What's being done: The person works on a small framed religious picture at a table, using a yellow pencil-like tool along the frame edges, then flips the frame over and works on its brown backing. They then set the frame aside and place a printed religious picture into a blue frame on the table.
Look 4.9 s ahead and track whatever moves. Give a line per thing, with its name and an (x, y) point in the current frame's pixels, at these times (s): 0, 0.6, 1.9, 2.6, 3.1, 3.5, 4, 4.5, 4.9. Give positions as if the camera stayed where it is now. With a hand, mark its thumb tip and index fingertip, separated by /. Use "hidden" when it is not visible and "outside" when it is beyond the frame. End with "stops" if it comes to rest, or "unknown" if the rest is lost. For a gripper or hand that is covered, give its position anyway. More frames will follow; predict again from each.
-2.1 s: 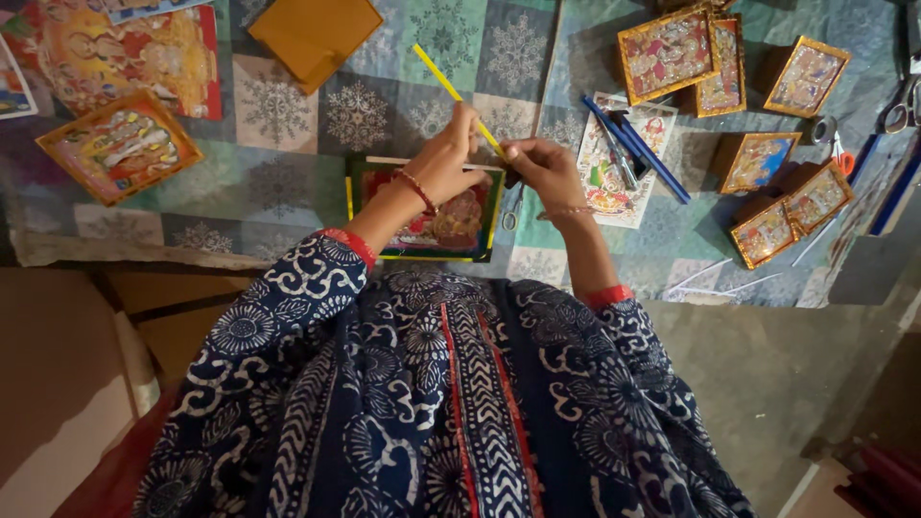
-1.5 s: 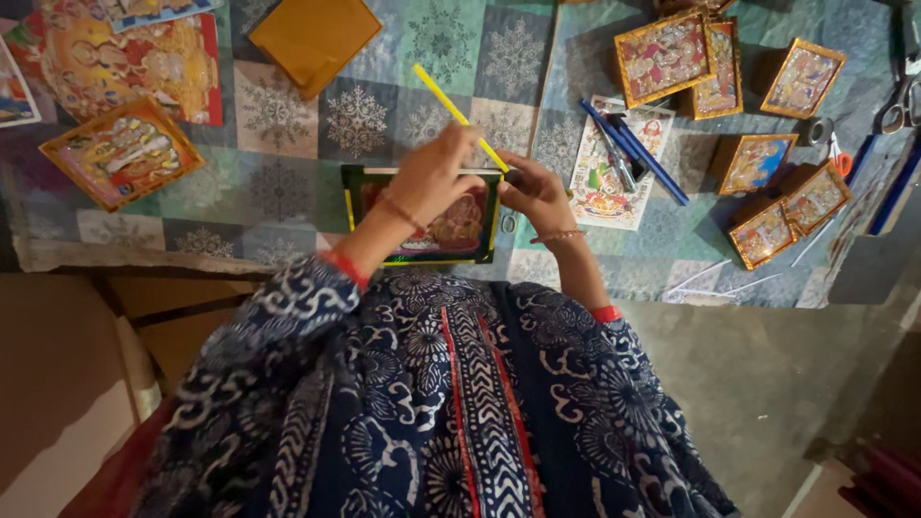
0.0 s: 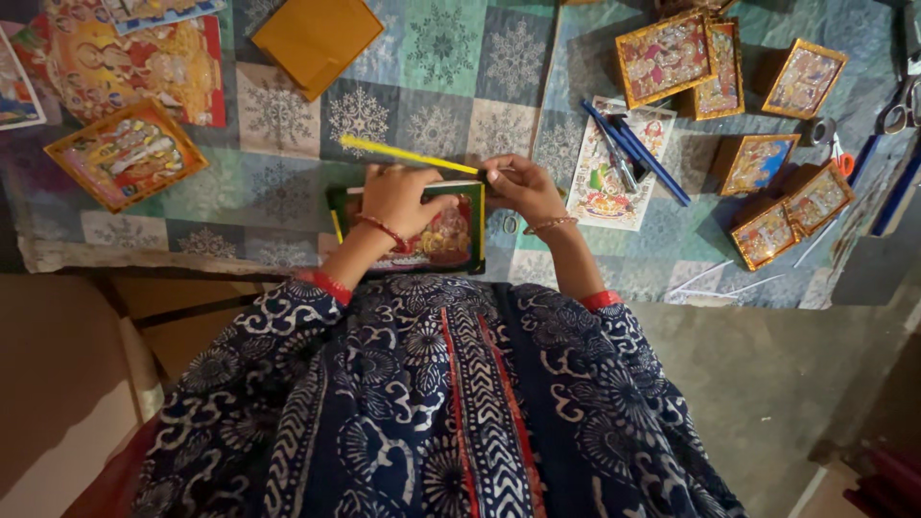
green-bordered religious picture frame: (407, 229) (429, 173) (434, 168) (444, 172) stops
yellow edging strip with black corner: (413, 157) (439, 105) (443, 117) (452, 120) (463, 156) (458, 95) (472, 62) (452, 109) (455, 98)
left hand: (459, 203)/(440, 184) (480, 147)/(467, 126) (399, 138)/(382, 122) (407, 138)/(392, 118) stops
right hand: (494, 173)/(485, 169) (526, 107)/(514, 108) (526, 118)/(515, 96) (530, 115)/(515, 111) (534, 119)/(521, 122) (537, 114)/(532, 104) (546, 112)/(544, 102) (539, 116)/(533, 107) (538, 115)/(533, 107)

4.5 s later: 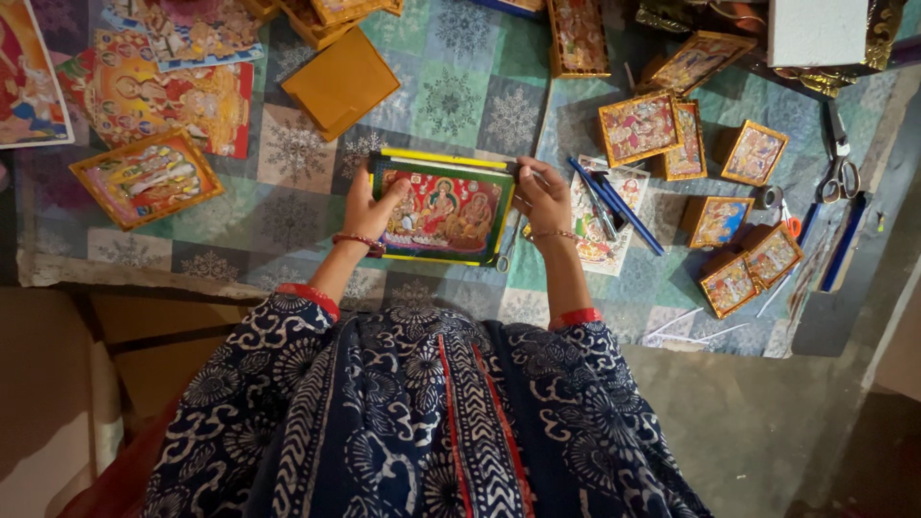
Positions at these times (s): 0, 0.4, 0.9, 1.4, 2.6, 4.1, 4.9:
green-bordered religious picture frame: (440, 211) (439, 211) (444, 210) (442, 210) (449, 204) (409, 260) (412, 253)
yellow edging strip with black corner: (448, 160) (450, 149) (467, 169) (450, 167) (463, 167) (433, 186) (450, 196)
left hand: (407, 179)/(390, 161) (403, 180)/(390, 164) (404, 178)/(390, 164) (407, 179)/(391, 165) (415, 175)/(400, 156) (479, 230)/(473, 216) (472, 223)/(460, 210)
right hand: (526, 171)/(521, 163) (526, 170)/(521, 162) (532, 165)/(526, 158) (528, 176)/(520, 163) (543, 160)/(539, 157) (498, 198)/(490, 195) (497, 199)/(488, 194)

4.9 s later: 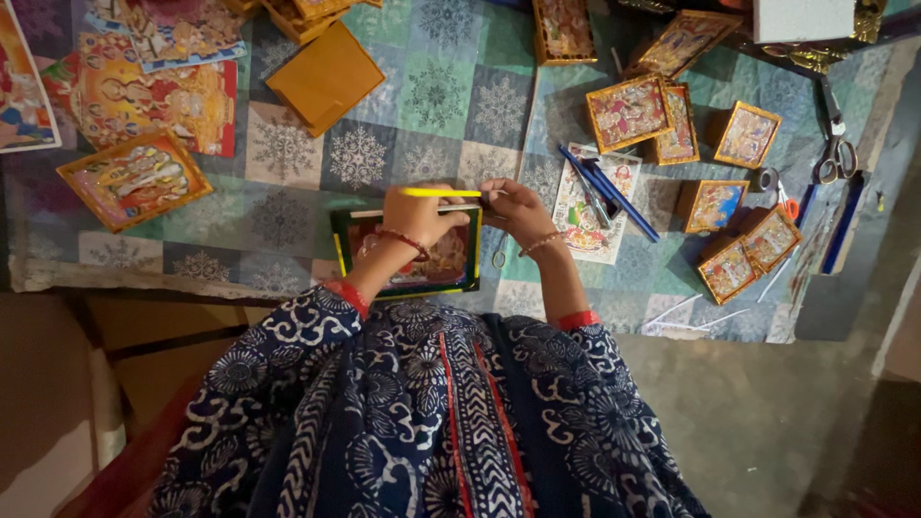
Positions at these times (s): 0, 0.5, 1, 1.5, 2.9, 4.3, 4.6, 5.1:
green-bordered religious picture frame: (407, 250) (420, 250) (418, 245) (420, 237) (424, 234) (428, 245) (431, 239) (456, 235)
yellow edging strip with black corner: (445, 193) (549, 222) (552, 218) (575, 163) (464, 155) (318, 154) stops
left hand: (467, 219)/(454, 206) (482, 221)/(456, 182) (480, 212)/(456, 178) (467, 189)/(462, 166) (436, 113)/(429, 99) (357, 215)/(326, 198) (398, 218)/(378, 197) (432, 203)/(418, 188)
right hand: (491, 194)/(483, 189) (492, 200)/(486, 190) (500, 201)/(489, 180) (521, 179)/(517, 161) (492, 182)/(490, 170) (420, 223)/(438, 178) (441, 204)/(443, 203) (425, 159)/(423, 154)

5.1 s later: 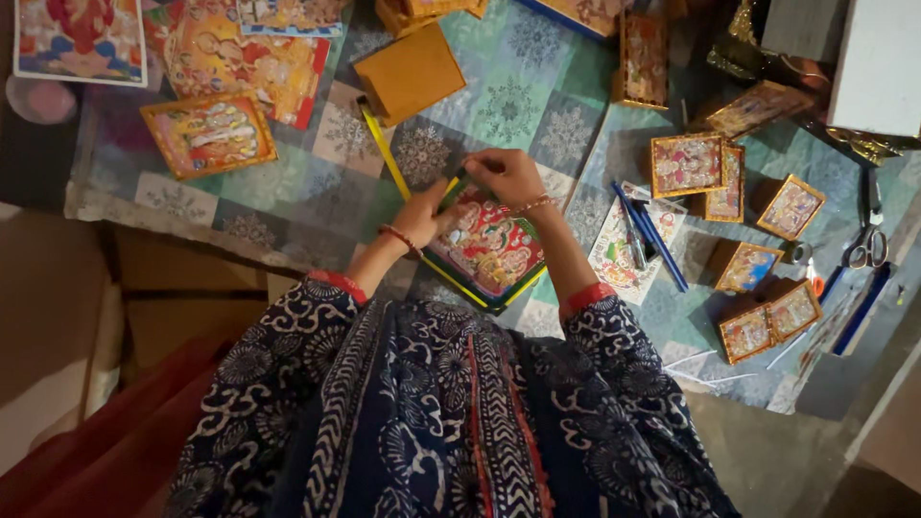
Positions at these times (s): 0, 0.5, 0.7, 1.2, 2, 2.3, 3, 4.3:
green-bordered religious picture frame: (486, 245) (484, 246) (484, 244) (487, 228) (481, 230) (479, 232) (469, 230) (469, 230)
yellow edging strip with black corner: (386, 150) (386, 150) (386, 150) (386, 150) (386, 150) (390, 166) (341, 144) (523, 176)
left hand: (467, 209)/(455, 192) (469, 211)/(455, 184) (470, 210)/(455, 184) (466, 184)/(457, 166) (444, 144)/(439, 139) (394, 126)/(376, 97) (285, 79)/(283, 63) (467, 138)/(464, 114)
right hand: (469, 166)/(468, 160) (469, 164)/(469, 161) (471, 164)/(470, 160) (481, 166)/(477, 151) (477, 175)/(479, 162) (474, 176)/(474, 165) (585, 204)/(593, 190) (533, 209)/(534, 201)

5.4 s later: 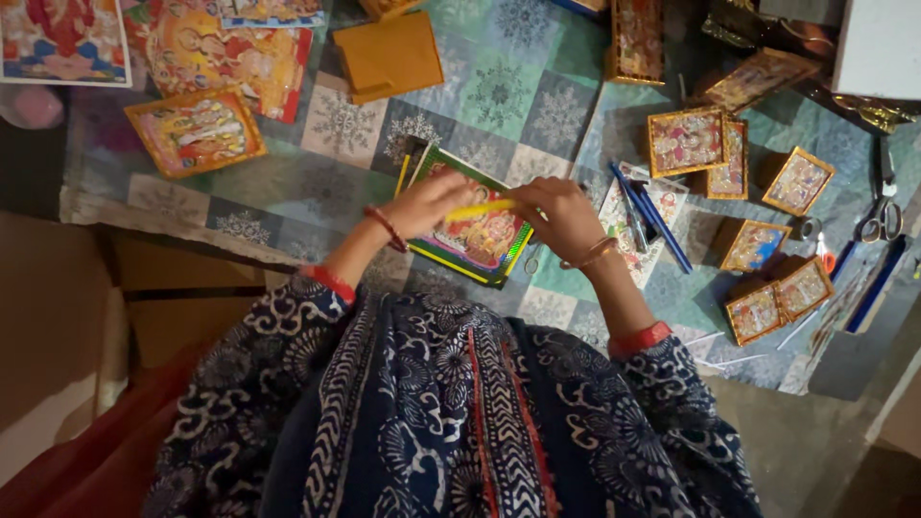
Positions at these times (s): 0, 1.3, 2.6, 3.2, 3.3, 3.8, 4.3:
green-bordered religious picture frame: (468, 217) (470, 229) (468, 233) stops
yellow edging strip with black corner: (482, 210) (483, 162) (481, 184) (481, 187) (481, 189) (487, 201) (482, 198)
left hand: (463, 196)/(464, 203) (430, 157)/(428, 157) (424, 159)/(424, 165) (437, 179)/(433, 163) stops
right hand: (517, 211)/(511, 197) (510, 179)/(503, 166) (496, 192)/(491, 185) (495, 194)/(491, 189) (497, 197)/(492, 189) (501, 212)/(496, 206) (496, 205)/(492, 198)

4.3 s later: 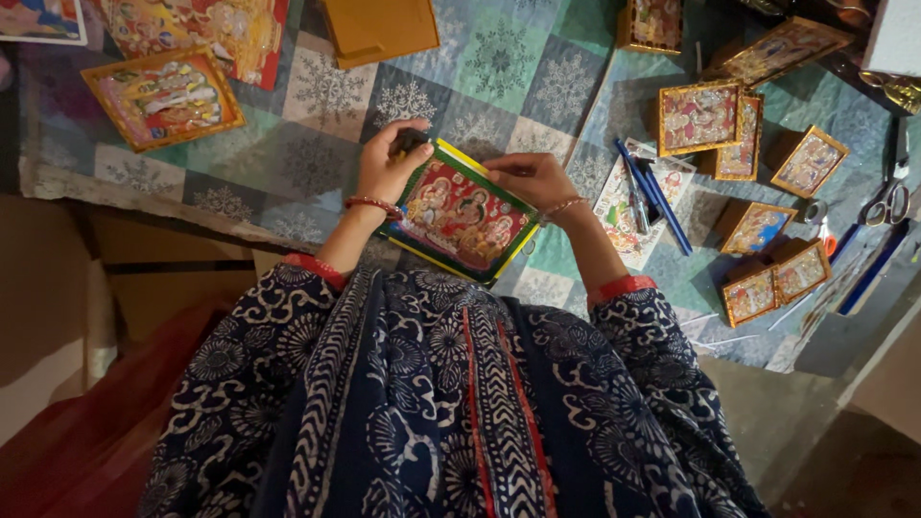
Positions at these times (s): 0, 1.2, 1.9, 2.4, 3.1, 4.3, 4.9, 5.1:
green-bordered religious picture frame: (460, 213) (462, 223) (464, 225) (456, 166) (468, 172) (436, 198) stops
yellow edging strip with black corner: (478, 168) (475, 177) (483, 182) (468, 111) (469, 118) (409, 132) stops
left hand: (429, 149)/(424, 127) (428, 145)/(439, 146) (448, 153)/(447, 147) (405, 90)/(403, 94) (425, 113)/(416, 104) (451, 110)/(457, 105) stops
right hand: (493, 177)/(488, 169) (469, 175)/(462, 162) (484, 173)/(484, 156) (544, 153)/(559, 113) (527, 129)/(541, 107) (481, 164)/(487, 156) stops

